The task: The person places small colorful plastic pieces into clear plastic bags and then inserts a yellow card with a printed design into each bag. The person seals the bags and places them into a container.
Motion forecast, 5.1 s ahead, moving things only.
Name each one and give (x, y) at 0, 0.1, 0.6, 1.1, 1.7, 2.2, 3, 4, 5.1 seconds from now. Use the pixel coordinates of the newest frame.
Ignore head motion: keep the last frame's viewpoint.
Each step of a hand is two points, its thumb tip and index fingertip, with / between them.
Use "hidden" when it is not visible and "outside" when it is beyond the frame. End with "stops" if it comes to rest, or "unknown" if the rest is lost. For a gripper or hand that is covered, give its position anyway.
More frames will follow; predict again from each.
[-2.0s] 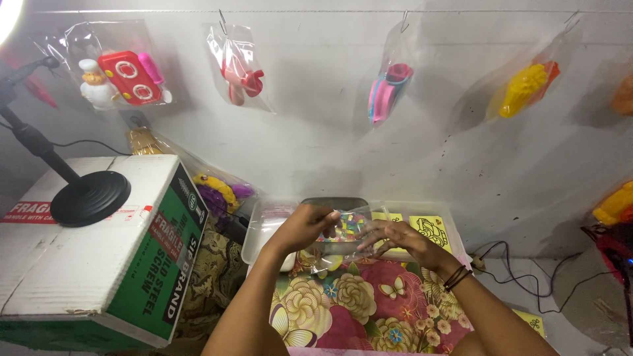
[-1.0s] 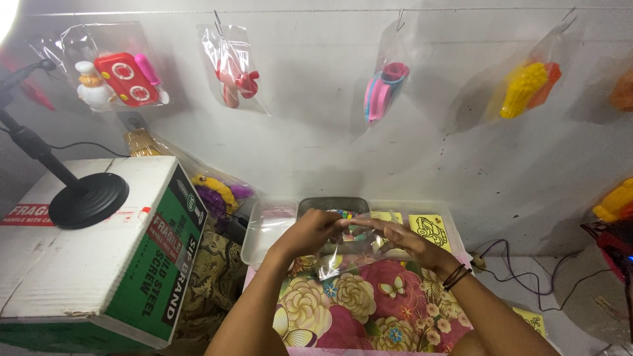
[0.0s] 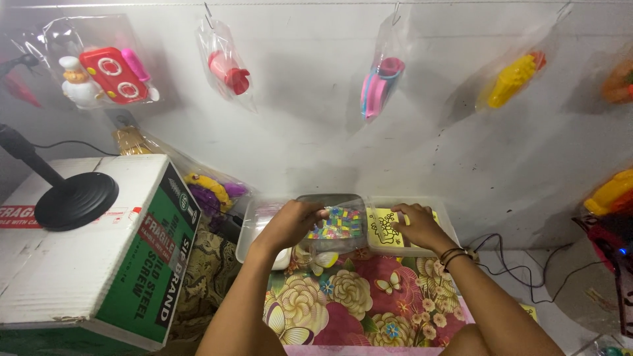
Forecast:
yellow card with flower design: (385, 227) (385, 227) (385, 227) (385, 227) (393, 220) (389, 211) (394, 185) (393, 193) (374, 201)
left hand: (324, 214)/(328, 218) (324, 213)/(328, 218) (327, 215)/(327, 221) (329, 216)/(329, 224) (328, 217)/(328, 224) (324, 215)/(322, 223) (324, 213)/(320, 225) (317, 205)/(313, 215) (326, 211)/(329, 208)
right hand: (392, 227)/(392, 213) (391, 234)/(399, 225) (386, 242)/(389, 218) (384, 240)/(385, 218) (386, 229)/(388, 212) (394, 221)/(388, 200) (388, 213)/(418, 164) (391, 206)/(409, 181) (381, 211)/(390, 182)

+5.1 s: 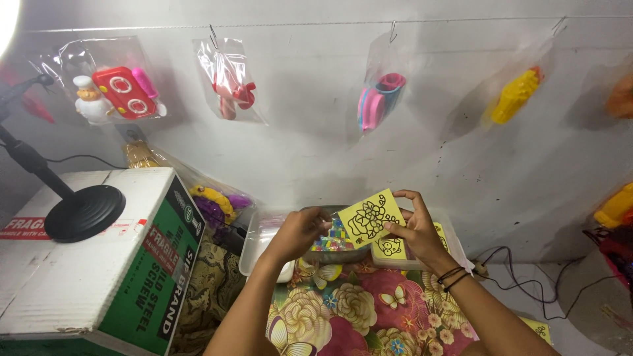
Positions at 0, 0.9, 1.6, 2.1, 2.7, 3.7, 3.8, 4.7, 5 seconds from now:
clear plastic bag: (334, 239) (339, 243) (353, 227) (347, 227) (347, 223) (328, 216) (327, 217) (327, 221) (323, 222)
yellow card with flower design: (372, 218) (344, 240) (347, 230) (338, 229) (339, 225) (320, 220) (319, 221) (319, 225) (315, 227)
left hand: (328, 225)/(331, 222) (341, 221)/(337, 223) (343, 234)/(340, 215) (334, 234)/(332, 220) (334, 227)/(332, 216) (313, 223)/(314, 214) (312, 223)/(312, 215) (314, 228)/(312, 218) (310, 228)/(309, 220)
right hand: (383, 225)/(392, 196) (365, 239)/(360, 215) (380, 231)/(374, 209) (377, 227)/(368, 221) (393, 210)/(377, 206) (357, 267)/(366, 252) (357, 266)/(361, 250) (347, 252)/(347, 248) (350, 252)/(355, 252)

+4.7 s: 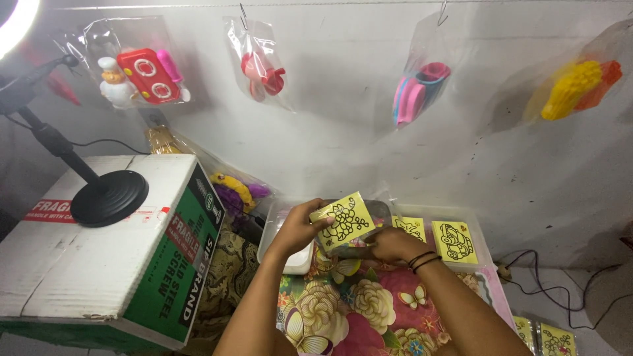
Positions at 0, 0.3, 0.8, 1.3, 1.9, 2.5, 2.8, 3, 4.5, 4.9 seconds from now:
clear plastic bag: (351, 217) (346, 218) (350, 216) (353, 216) (362, 229) (375, 242) (380, 245) (382, 240) (391, 245) (390, 248)
yellow card with flower design: (342, 221) (338, 222) (341, 220) (343, 221) (350, 233) (363, 245) (369, 247) (371, 241) (381, 249) (379, 252)
bunch of small colorful plastic pieces: hidden hidden hidden (385, 222) (391, 212) (379, 237) (381, 237) stops
left hand: (337, 223)/(336, 212) (333, 223)/(332, 214) (337, 224)/(336, 214) (337, 226)/(337, 213) (345, 239)/(346, 224) (360, 248)/(362, 232) (364, 245)/(365, 236) (353, 224)/(357, 234) (360, 229)/(363, 227) (356, 236)/(357, 240)
right hand: (369, 249)/(368, 244) (373, 249)/(377, 249) (378, 238)/(377, 236) (387, 221)/(378, 208) (406, 208)/(401, 203) (398, 228)/(410, 210) (397, 232)/(394, 231) (401, 229)/(395, 227) (406, 227)/(402, 221) (400, 229)/(397, 225)

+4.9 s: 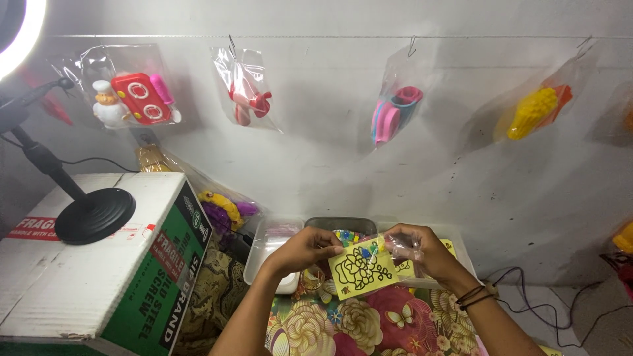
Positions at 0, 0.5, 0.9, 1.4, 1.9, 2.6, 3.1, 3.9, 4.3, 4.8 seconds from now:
clear plastic bag: (374, 264) (372, 267) (375, 273) (372, 264) (371, 260) (376, 275) (372, 274) (368, 277) stops
yellow card with flower design: (363, 268) (362, 271) (365, 278) (362, 269) (360, 264) (366, 281) (362, 281) (358, 282) stops
bunch of small colorful plastic pieces: (369, 253) (368, 259) (366, 267) (366, 252) (373, 249) (370, 272) (365, 263) (364, 261) stops
left hand: (341, 252)/(341, 257) (339, 251)/(339, 251) (344, 261)/(341, 260) (340, 247)/(339, 245) (340, 244)/(338, 243) (343, 263)/(342, 263) (353, 271)/(353, 265) (354, 270)/(358, 259) (353, 270)/(355, 260) (351, 268)/(352, 258)
right hand: (384, 246)/(381, 241) (384, 251)/(381, 244) (379, 257)/(380, 252) (381, 247)/(374, 244) (394, 242)/(385, 236) (387, 255)/(383, 254) (376, 262)/(377, 255) (375, 272)/(374, 270) (374, 275)/(377, 268) (372, 268)/(372, 262)

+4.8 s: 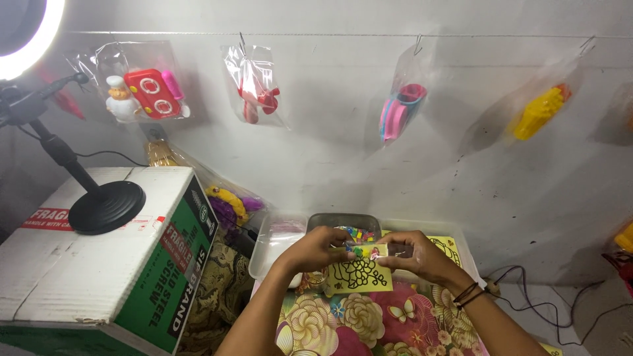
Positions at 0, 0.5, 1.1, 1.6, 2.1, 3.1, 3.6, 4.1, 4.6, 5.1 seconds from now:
clear plastic bag: (367, 267) (374, 268) (374, 271) (374, 271) (363, 263) (343, 237) (335, 214) (340, 226) (344, 227) (342, 234)
yellow card with flower design: (357, 272) (365, 273) (365, 276) (365, 275) (353, 267) (334, 240) (326, 220) (333, 229) (336, 231) (333, 238)
bunch of small colorful plastic pieces: (363, 252) (364, 252) (362, 255) (359, 254) (351, 247) (328, 226) (316, 210) (324, 217) (325, 219) (325, 222)
left hand: (354, 260)/(356, 251) (359, 264)/(362, 252) (358, 264)/(361, 252) (358, 263)/(359, 251) (347, 255)/(351, 244) (328, 233)/(327, 226) (317, 219)/(317, 212) (326, 225)/(326, 217) (327, 228)/(328, 219) (329, 231)/(329, 222)
right hand: (375, 261)/(375, 255) (377, 252)/(376, 253) (370, 257)/(371, 256) (369, 256)/(370, 258) (371, 249)/(374, 259) (381, 234)/(372, 253) (368, 263)/(365, 261) (332, 288)/(321, 272) (311, 297)/(327, 294) (324, 277)/(319, 278)

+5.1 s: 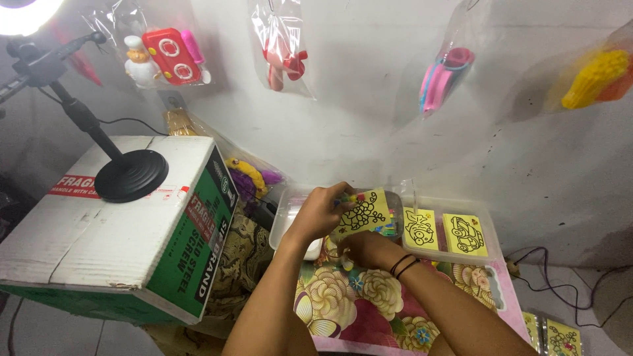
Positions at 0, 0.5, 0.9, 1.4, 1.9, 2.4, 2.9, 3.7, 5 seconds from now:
right hand: (346, 254)/(341, 254) (357, 242)/(350, 241) (390, 260)/(387, 259) (405, 262)/(400, 261) (401, 276)/(395, 271) (397, 270)/(394, 273) (398, 274)/(392, 270) (388, 266)/(389, 263) (395, 276)/(385, 263)

